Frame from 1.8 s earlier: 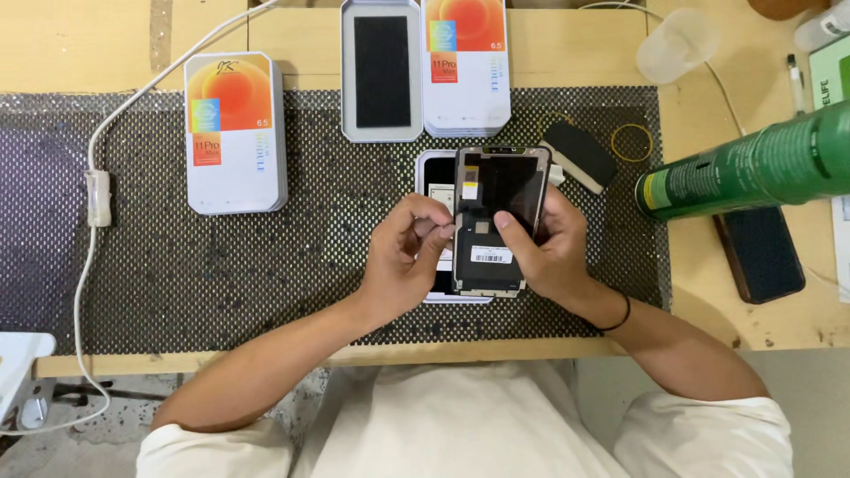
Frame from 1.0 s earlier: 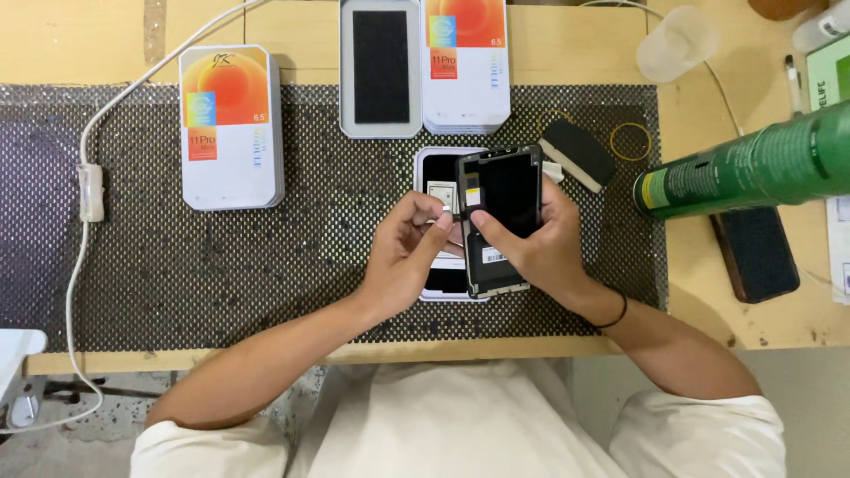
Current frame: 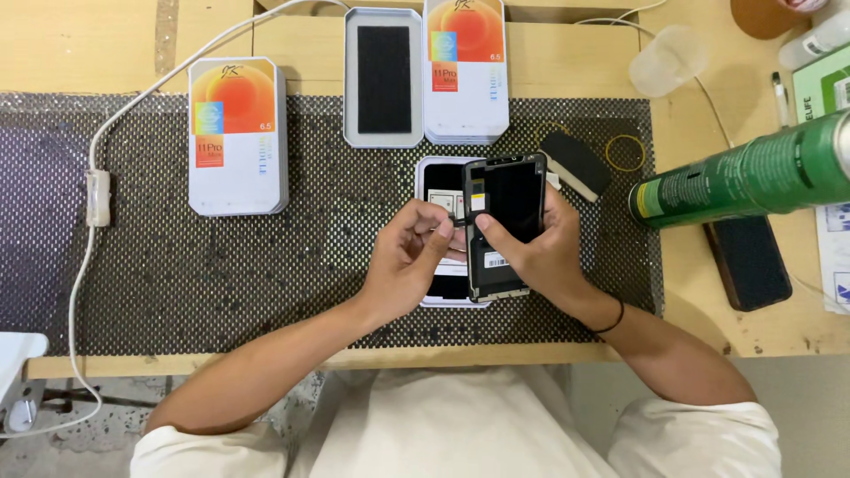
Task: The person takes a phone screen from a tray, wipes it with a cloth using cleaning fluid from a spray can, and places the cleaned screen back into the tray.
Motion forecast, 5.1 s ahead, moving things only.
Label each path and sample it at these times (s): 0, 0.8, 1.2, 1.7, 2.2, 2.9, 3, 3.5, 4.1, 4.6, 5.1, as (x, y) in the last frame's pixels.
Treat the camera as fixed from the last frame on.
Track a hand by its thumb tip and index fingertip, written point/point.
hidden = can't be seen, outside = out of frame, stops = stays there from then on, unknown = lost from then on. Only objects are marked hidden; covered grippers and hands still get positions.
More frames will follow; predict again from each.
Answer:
black phone screen with barcode sticker: (505, 227) (487, 236) (487, 236) (487, 236) (484, 233) (492, 229) (491, 229) (495, 227) (500, 229) stops
right hand: (477, 212)/(517, 227) (485, 224)/(504, 237) (476, 224)/(496, 236) (477, 223)/(487, 230) (489, 222)/(495, 235) (498, 219)/(504, 229) (499, 218)/(506, 228) (501, 216)/(508, 218) (475, 218)/(507, 213) stops

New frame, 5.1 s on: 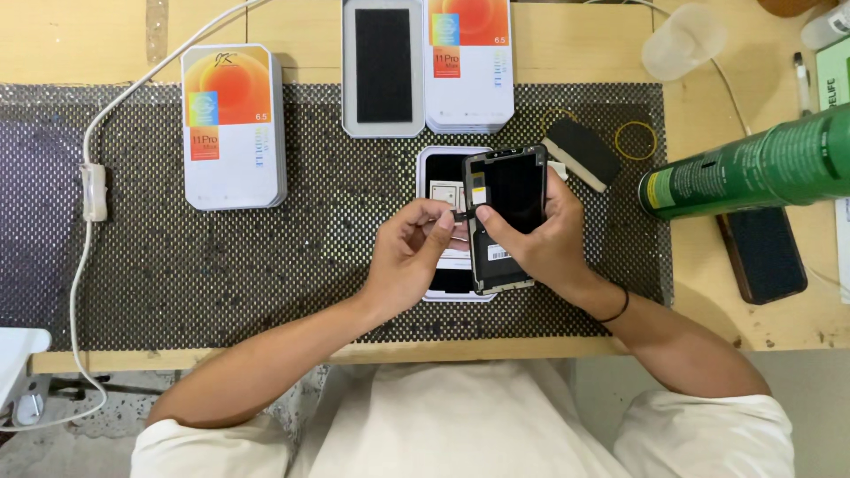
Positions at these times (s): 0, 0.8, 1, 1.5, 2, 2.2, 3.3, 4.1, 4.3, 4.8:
black phone screen with barcode sticker: (507, 219) (506, 220) (506, 220) (505, 222) (486, 234) (486, 234) (481, 235) (499, 226) stops
left hand: (447, 216)/(459, 215) (449, 217)/(461, 216) (449, 216)/(460, 216) (448, 213)/(460, 209) (455, 223)/(464, 212) (457, 224)/(464, 211) (480, 250)/(450, 206) (469, 226)/(477, 217) stops
right hand: (480, 205)/(512, 205) (480, 202)/(512, 202) (481, 203)/(512, 204) (481, 207)/(504, 199) (492, 222)/(491, 201) (489, 224)/(491, 206) (481, 228)/(485, 222) (480, 212)/(504, 211) (482, 216)/(507, 212) (482, 213)/(511, 214)

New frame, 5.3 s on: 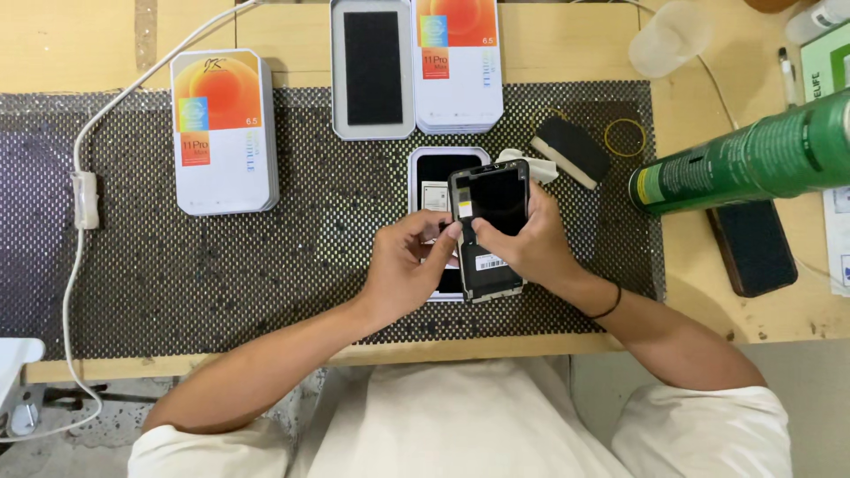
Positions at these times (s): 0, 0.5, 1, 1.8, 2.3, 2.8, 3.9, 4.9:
black phone screen with barcode sticker: (491, 230) (491, 232) (492, 234) (482, 225) (478, 221) (497, 223) (477, 233) (472, 229)
left hand: (461, 230)/(466, 221) (458, 232)/(465, 223) (461, 231)/(469, 224) (444, 221)/(454, 209) (437, 217)/(448, 204) (453, 222)/(458, 222) (446, 225)/(452, 217) (443, 221)/(450, 212)
right hand: (469, 221)/(498, 214) (470, 217)/(502, 220) (471, 222)/(497, 216) (483, 223)/(491, 209) (478, 213)/(482, 202) (469, 209)/(501, 204) (479, 219)/(487, 219) (492, 213)/(483, 192)

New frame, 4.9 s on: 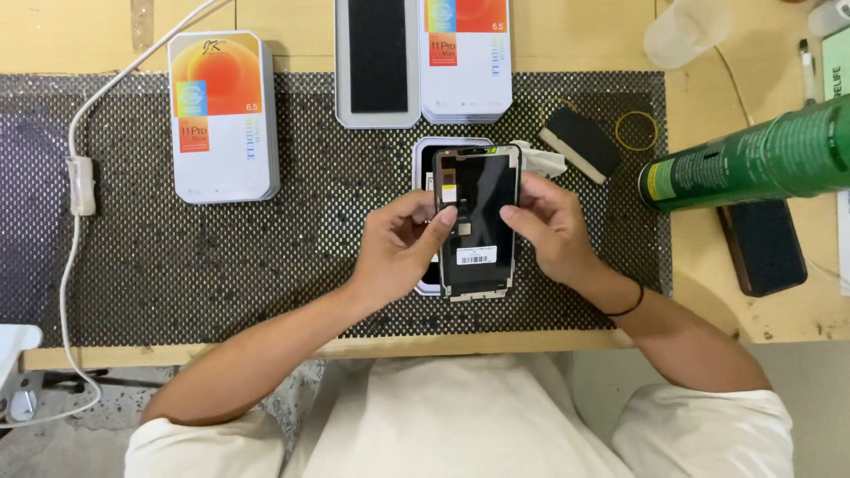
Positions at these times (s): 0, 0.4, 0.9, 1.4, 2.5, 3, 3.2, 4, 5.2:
black phone screen with barcode sticker: (477, 222) (526, 176) (509, 198) (468, 227) stops
white tray with black foam and paper card: (441, 216) (454, 215) (393, 212) (356, 219) (377, 206) (378, 199) (377, 198) (374, 206) (374, 206)
small white cloth: (541, 161) (541, 161) (541, 161) (541, 161) outside outside outside hidden (465, 183)
left hand: (448, 213)/(455, 204) (427, 208)/(425, 182) (349, 213)/(359, 192) (323, 211)/(317, 181) (427, 234)/(424, 182) (429, 225)/(422, 176) (428, 225)/(421, 175) (436, 220)/(433, 177) (444, 233)/(444, 210)
right hand: (499, 206)/(490, 183) (555, 158)/(559, 113) (535, 181)/(549, 126) (493, 217)/(498, 158) (769, 170)/(777, 144) outside outside unknown

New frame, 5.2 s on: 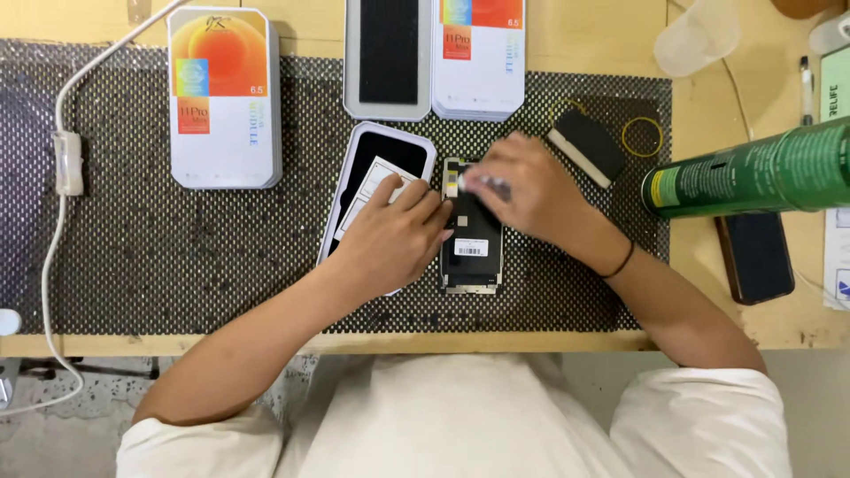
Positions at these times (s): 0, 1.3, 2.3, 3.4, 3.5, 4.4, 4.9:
small white cloth: (475, 185) (464, 208) (470, 233) (476, 233) (470, 233) (456, 264) (482, 266)
left hand: (449, 234)/(449, 210) (445, 236)/(442, 211) (437, 252)/(434, 214) (444, 298)/(437, 209) stops
right hand: (469, 192)/(472, 183) (461, 212)/(463, 205) (468, 236)/(471, 231) (474, 235)/(477, 229) (469, 235)/(473, 229) (456, 273)/(470, 266) (481, 273)/(489, 267)

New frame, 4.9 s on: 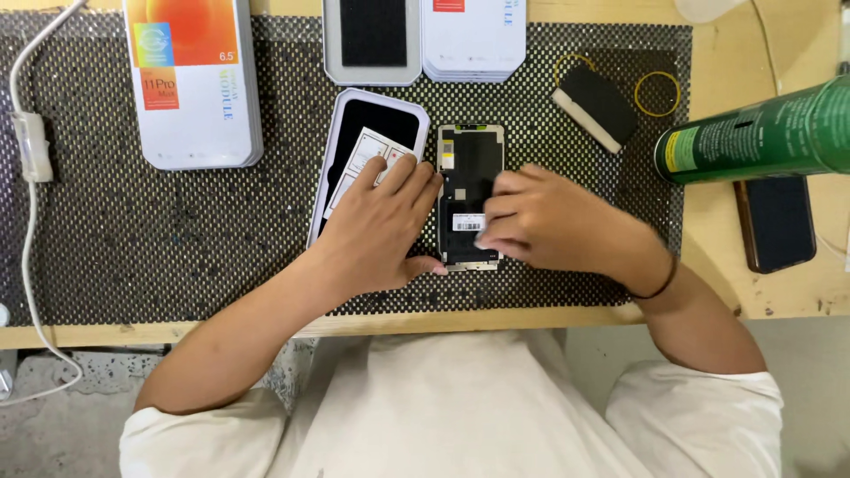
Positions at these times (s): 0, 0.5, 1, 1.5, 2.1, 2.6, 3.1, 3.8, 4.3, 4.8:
small white cloth: (483, 242) (507, 226) (505, 195) (487, 199) (490, 200) (495, 193) (474, 159) (465, 174) (468, 168) (478, 178)
left hand: (446, 279)/(435, 182) (448, 279)/(434, 182) (449, 277)/(434, 182) (447, 278)/(436, 181) (575, 414)/(547, 385) (530, 334)/(508, 340) (431, 173)/(425, 165) (420, 172)/(423, 164) stops
right hand: (482, 249)/(490, 243) (499, 233)/(503, 224) (491, 194)/(494, 185) (478, 190)/(484, 182) (485, 203)/(477, 193) (488, 191)/(488, 184) (472, 161)/(469, 156) (457, 164)/(468, 163) (460, 163)/(466, 163) (466, 173)/(473, 168)

